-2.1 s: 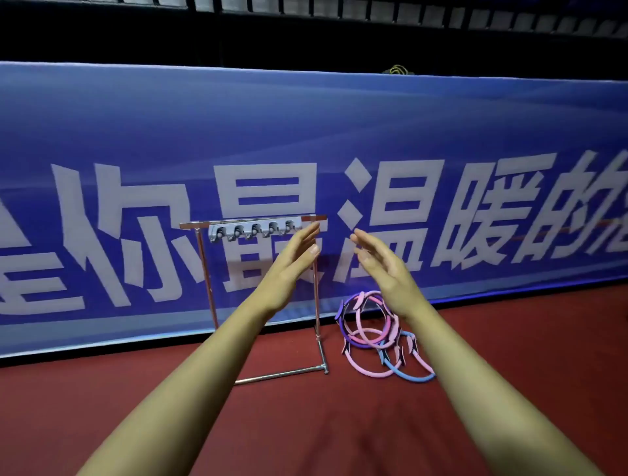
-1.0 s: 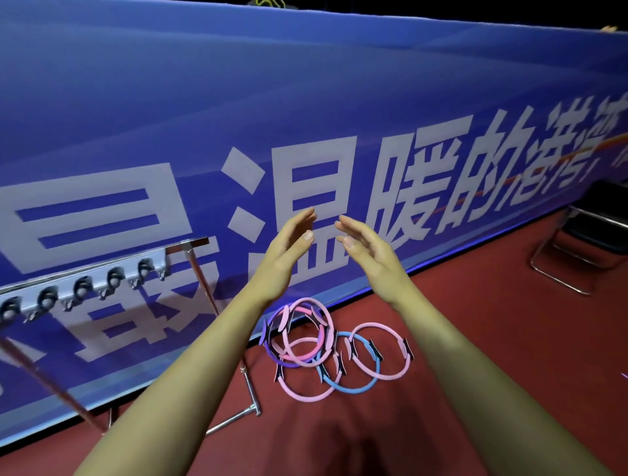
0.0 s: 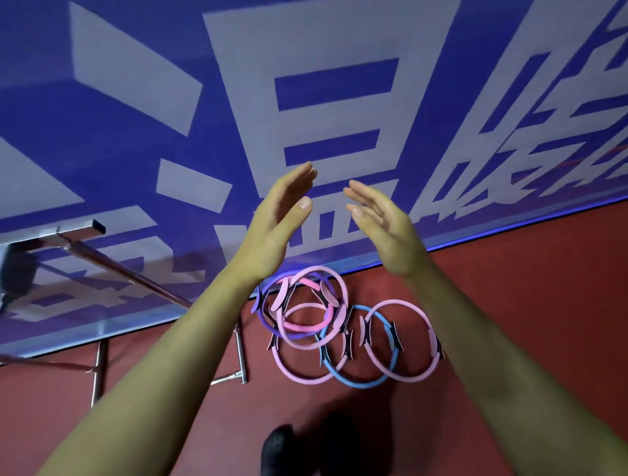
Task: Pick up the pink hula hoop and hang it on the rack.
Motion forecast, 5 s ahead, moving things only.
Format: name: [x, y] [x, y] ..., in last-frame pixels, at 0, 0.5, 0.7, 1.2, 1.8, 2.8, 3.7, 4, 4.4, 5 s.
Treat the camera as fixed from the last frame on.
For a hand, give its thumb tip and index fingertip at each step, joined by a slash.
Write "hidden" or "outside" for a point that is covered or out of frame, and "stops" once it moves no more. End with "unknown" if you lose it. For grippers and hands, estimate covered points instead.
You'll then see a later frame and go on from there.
light pink hoop with grip pads: [313, 307] [313, 307] [313, 307] [314, 306] [332, 311] [361, 193] outside hidden hidden outside
left hand: [310, 199]/[310, 167] [292, 253]/[294, 238] [286, 267]/[288, 253] [269, 273]/[272, 260] [289, 268]/[293, 253] [312, 58]/[317, 53] unknown
right hand: [353, 212]/[351, 185] [311, 263]/[311, 253] [298, 279]/[299, 275] [277, 290]/[286, 292] [309, 282]/[317, 274] [369, 78]/[388, 114] unknown

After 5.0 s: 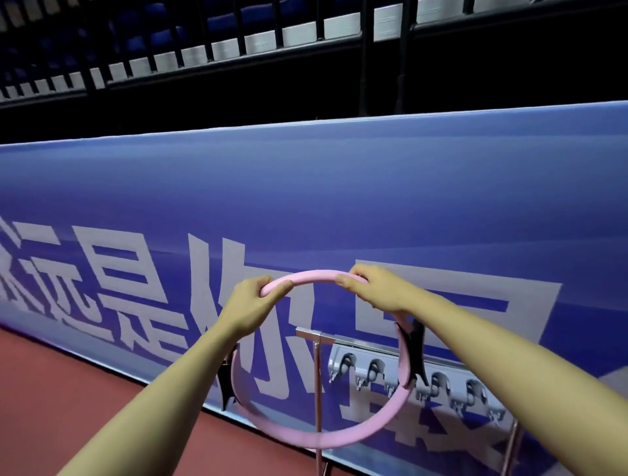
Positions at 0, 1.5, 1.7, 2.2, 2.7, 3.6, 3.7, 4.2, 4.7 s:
light pink hoop with grip pads: [321, 358] [296, 378] [302, 374] [310, 379] [314, 376] [315, 376] [318, 377] [316, 376] [317, 370]
left hand: [290, 283]/[282, 298] [319, 370]/[321, 367] [321, 374]/[324, 367] [322, 379]/[325, 372] [323, 381]/[324, 372] [334, 370]/[328, 362] [339, 363]/[332, 359] [338, 358]/[335, 365] [338, 354]/[335, 358]
right hand: [337, 275]/[351, 288] [330, 374]/[338, 375] [332, 374]/[341, 374] [336, 377]/[344, 376] [331, 382]/[343, 374] [361, 350]/[360, 344] [361, 347]/[361, 340] [367, 349]/[358, 337] [362, 341]/[355, 339]

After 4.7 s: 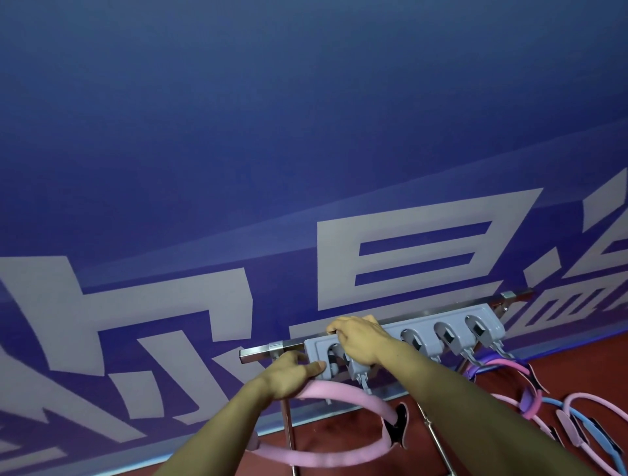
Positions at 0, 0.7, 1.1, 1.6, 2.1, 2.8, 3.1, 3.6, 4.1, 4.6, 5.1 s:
light pink hoop with grip pads: [327, 424] [325, 424] [325, 424] [315, 420] stops
left hand: [323, 364]/[320, 371] [321, 361]/[321, 365] [320, 344]/[305, 365] [378, 327]/[366, 303] outside outside outside outside [622, 300]/[603, 294] [537, 338]/[533, 332] [527, 343]/[523, 335]
right hand: [343, 328]/[327, 327] [337, 335]/[323, 326] [331, 334]/[326, 321] [397, 336]/[394, 307] outside outside outside outside [608, 324]/[595, 318] [524, 360]/[518, 356] [521, 376]/[512, 367]

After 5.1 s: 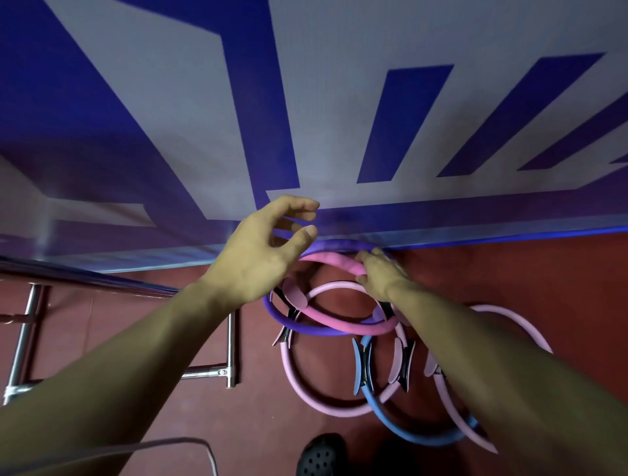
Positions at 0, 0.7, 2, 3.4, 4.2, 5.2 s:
hot pink hoop with grip pads: [341, 293] [338, 335] hidden hidden hidden hidden
right hand: [356, 279]/[357, 259] [349, 266]/[348, 253] unknown

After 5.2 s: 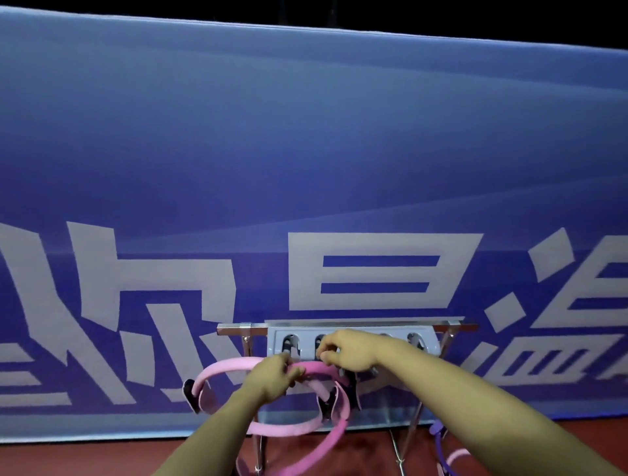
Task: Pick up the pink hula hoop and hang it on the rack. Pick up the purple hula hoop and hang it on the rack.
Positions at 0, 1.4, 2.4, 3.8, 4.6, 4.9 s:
purple hoop with grip pads: [469, 453] [469, 453] [469, 453] [469, 453] [470, 454] [485, 438]
left hand: [303, 367]/[291, 373] [339, 337]/[338, 324] outside [561, 412]/[550, 404] [529, 413]/[519, 407] [543, 403]/[532, 396]
right hand: [325, 353]/[321, 357] [341, 343]/[340, 328] outside [523, 410]/[519, 409] [499, 424]/[496, 418] [519, 410]/[513, 406]

